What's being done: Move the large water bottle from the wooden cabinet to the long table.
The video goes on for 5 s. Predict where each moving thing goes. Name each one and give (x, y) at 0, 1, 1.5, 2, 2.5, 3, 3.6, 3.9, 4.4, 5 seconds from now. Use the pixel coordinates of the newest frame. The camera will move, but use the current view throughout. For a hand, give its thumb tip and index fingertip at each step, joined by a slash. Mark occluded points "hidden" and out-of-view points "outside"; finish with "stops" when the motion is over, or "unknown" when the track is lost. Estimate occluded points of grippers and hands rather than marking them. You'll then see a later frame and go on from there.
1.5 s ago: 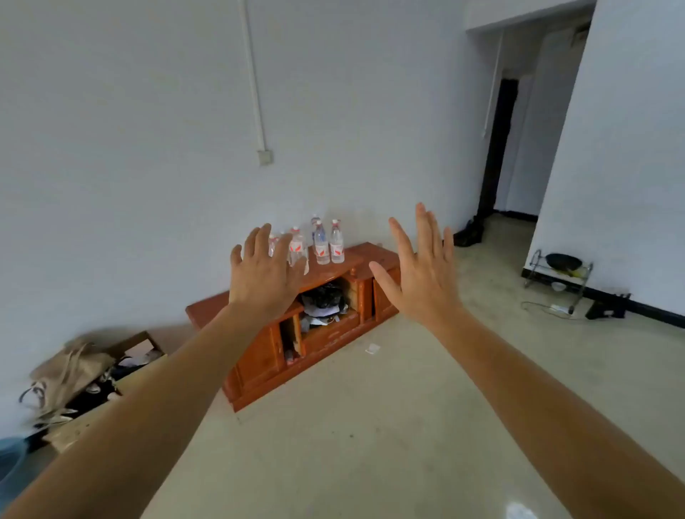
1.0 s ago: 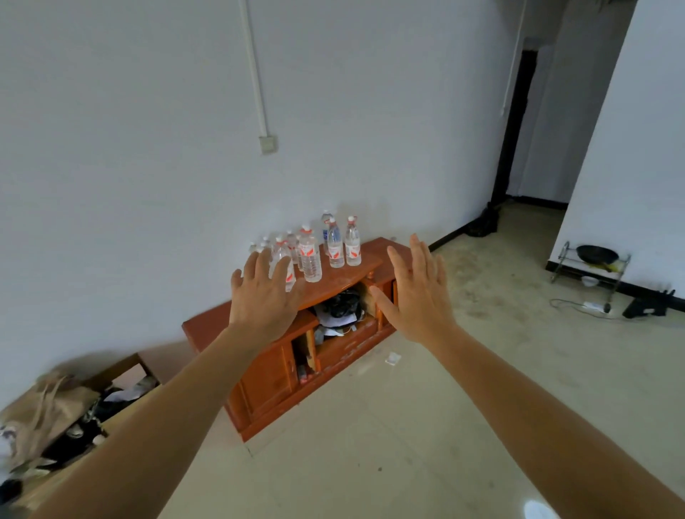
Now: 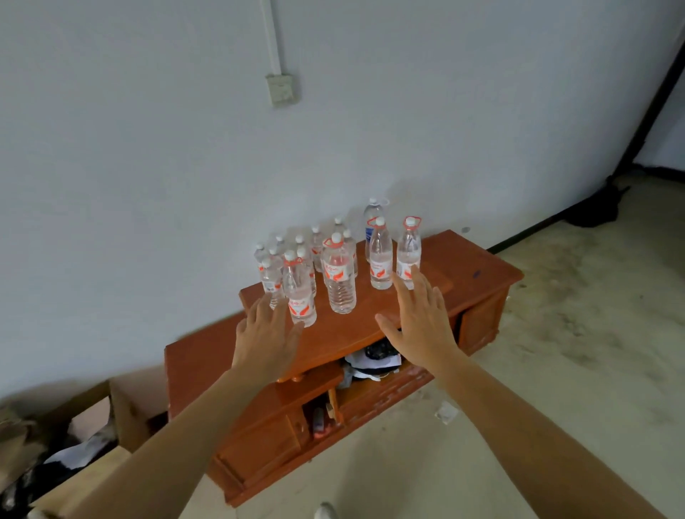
large water bottle with red handle: (339, 275) (336, 264) (360, 280) (368, 288) (391, 247) (572, 348) hidden hidden hidden hidden
left hand: (299, 322)/(285, 297) (324, 302)/(327, 314) (337, 278)/(337, 298) (353, 290)/(360, 307) (366, 242)/(359, 262) (525, 327)/(512, 326) unknown
right hand: (378, 314)/(397, 272) (327, 257)/(336, 236) (360, 261)/(370, 249) (367, 256)/(382, 245) (393, 227)/(430, 197) (602, 319)/outside unknown

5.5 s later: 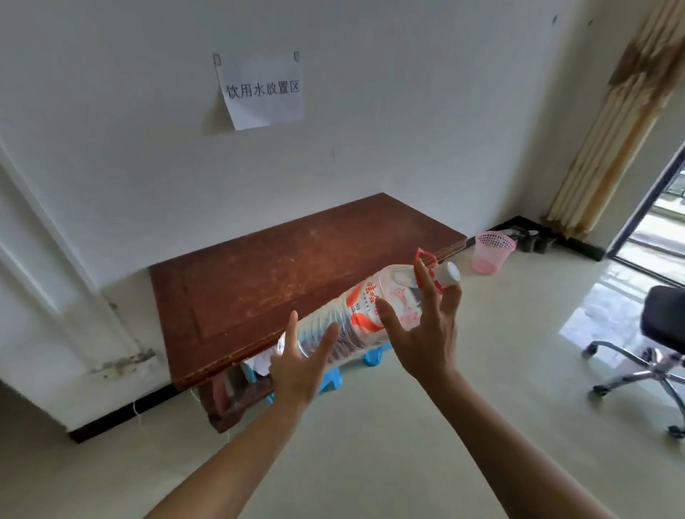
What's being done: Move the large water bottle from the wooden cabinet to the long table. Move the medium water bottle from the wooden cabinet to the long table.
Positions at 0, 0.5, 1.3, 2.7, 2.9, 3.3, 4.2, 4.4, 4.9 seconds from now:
large water bottle with red handle: (359, 312) (390, 214) (341, 183) (308, 175) (311, 172) (319, 162) hidden hidden hidden
left hand: (333, 325)/(293, 308) (369, 221)/(338, 228) (325, 188)/(313, 206) (299, 194)/(302, 205) (303, 189)/(303, 201) (290, 192)/(280, 199) outside unknown
right hand: (383, 297)/(418, 256) (396, 206)/(416, 182) (346, 179)/(360, 161) (302, 175)/(303, 164) (307, 173)/(306, 160) (319, 176)/(313, 165) (408, 508)/outside outside unknown

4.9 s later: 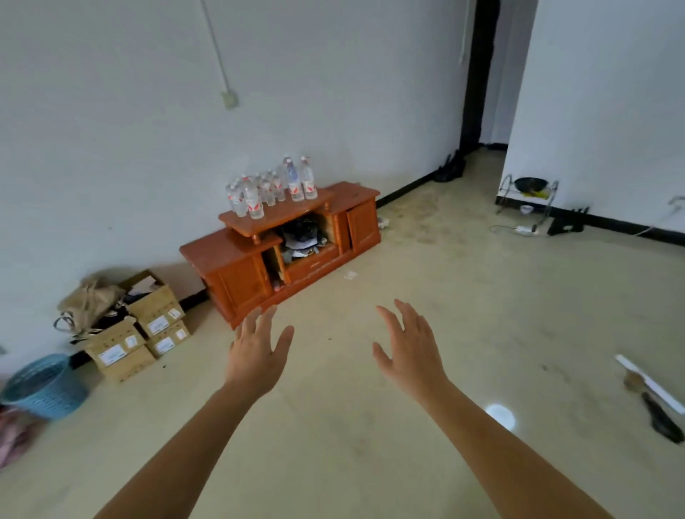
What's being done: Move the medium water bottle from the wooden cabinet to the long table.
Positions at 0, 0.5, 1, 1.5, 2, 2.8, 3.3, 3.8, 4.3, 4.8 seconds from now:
medium water bottle with red handle: (253, 199) (253, 199) (253, 199) (253, 199) (253, 199) (251, 199) (272, 207) (279, 215) (248, 195) (222, 195)
left hand: (291, 326)/(274, 304) (288, 253)/(272, 245) (296, 198)/(281, 191) (298, 173)/(283, 168) (269, 179)/(254, 177) (255, 192)/(236, 188) (269, 198)/(259, 190) (271, 202)/(266, 197) (248, 182)/(240, 172) (237, 182)/(224, 172)
right hand: (376, 349)/(382, 313) (348, 265)/(350, 242) (342, 201)/(345, 183) (331, 172)/(331, 158) (300, 169)/(299, 158) (242, 175)/(238, 176) (270, 175)/(269, 178) (276, 190)/(278, 186) (259, 178)/(248, 168) (239, 176)/(224, 164)

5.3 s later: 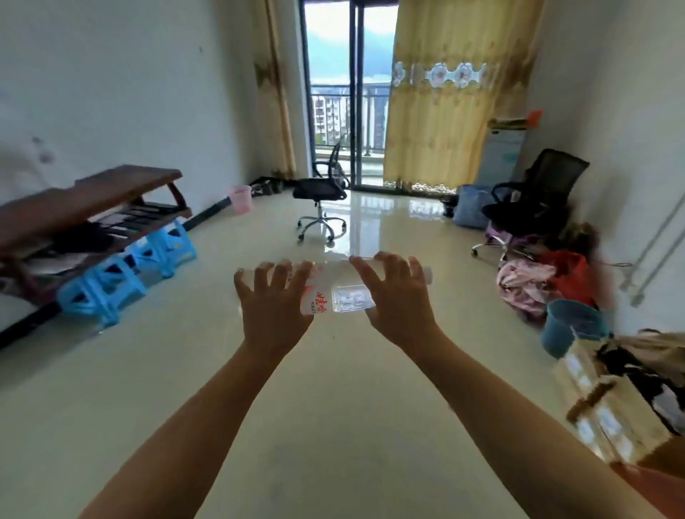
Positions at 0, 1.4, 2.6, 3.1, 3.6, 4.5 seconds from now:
medium water bottle with red handle: (335, 287) outside outside (10, 175) (19, 169) (8, 168)
left hand: (307, 303)/(298, 266) outside outside (19, 187)/(3, 184) (32, 180)/(19, 180) outside
right hand: (378, 308)/(360, 258) outside (19, 169)/outside (20, 167)/(4, 163) (24, 164)/(10, 162) (16, 168)/outside

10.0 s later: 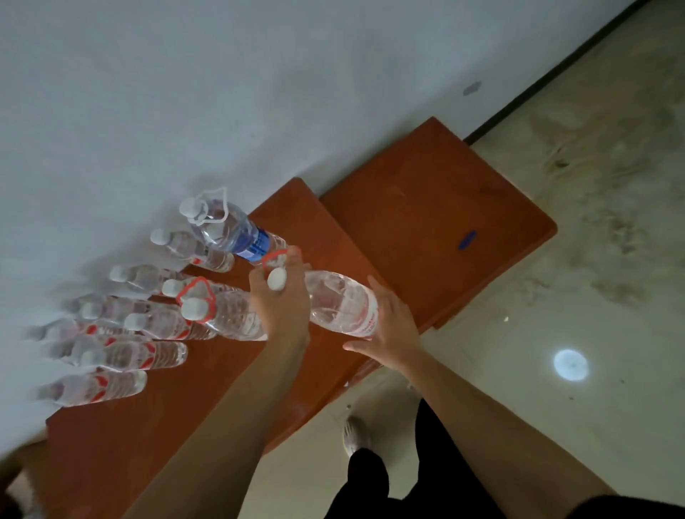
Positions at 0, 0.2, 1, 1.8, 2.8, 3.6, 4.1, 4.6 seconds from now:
medium water bottle with red handle: (332, 302) (377, 279) outside hidden hidden hidden hidden hidden
left hand: (295, 249)/(281, 259) (347, 225)/(331, 231) outside unknown
right hand: (342, 346)/(371, 279) (396, 322)/(418, 277) outside unknown

